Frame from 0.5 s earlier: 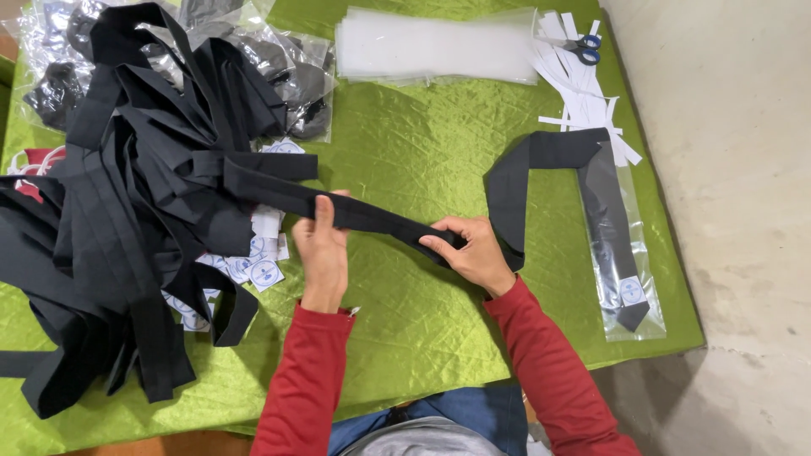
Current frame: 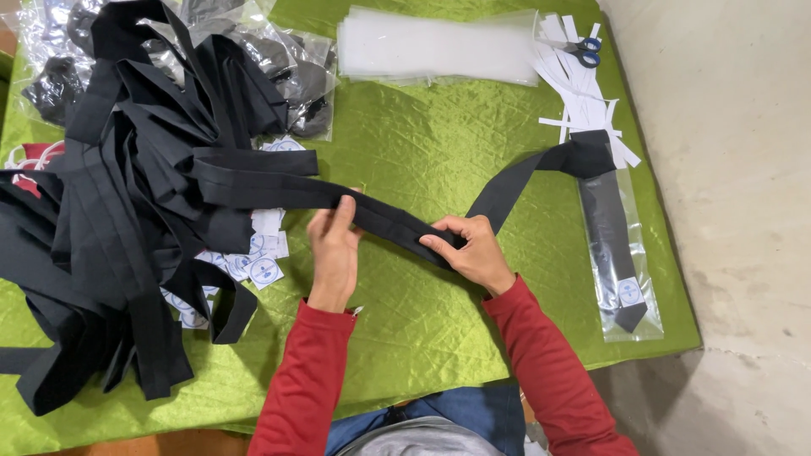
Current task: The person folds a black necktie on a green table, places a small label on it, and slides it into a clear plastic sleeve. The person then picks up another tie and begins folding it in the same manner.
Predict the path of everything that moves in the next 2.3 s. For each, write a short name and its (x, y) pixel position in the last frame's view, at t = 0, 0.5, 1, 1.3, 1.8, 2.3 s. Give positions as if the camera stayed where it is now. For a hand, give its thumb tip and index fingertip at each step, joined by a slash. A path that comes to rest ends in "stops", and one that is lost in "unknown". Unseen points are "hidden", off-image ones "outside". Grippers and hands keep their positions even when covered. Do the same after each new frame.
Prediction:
black necktie: (384, 220) (359, 216) (338, 212) (326, 219) (325, 207) (332, 207)
left hand: (352, 197)/(356, 184) (369, 202)/(373, 192) (311, 202)/(302, 197) (238, 195)/(225, 193) (230, 196)/(214, 196) (247, 200)/(248, 191)
right hand: (421, 236)/(424, 239) (422, 235)/(422, 240) (418, 239)/(422, 241) (469, 241)/(465, 225) (508, 195)/(518, 181) (413, 225)/(419, 178)

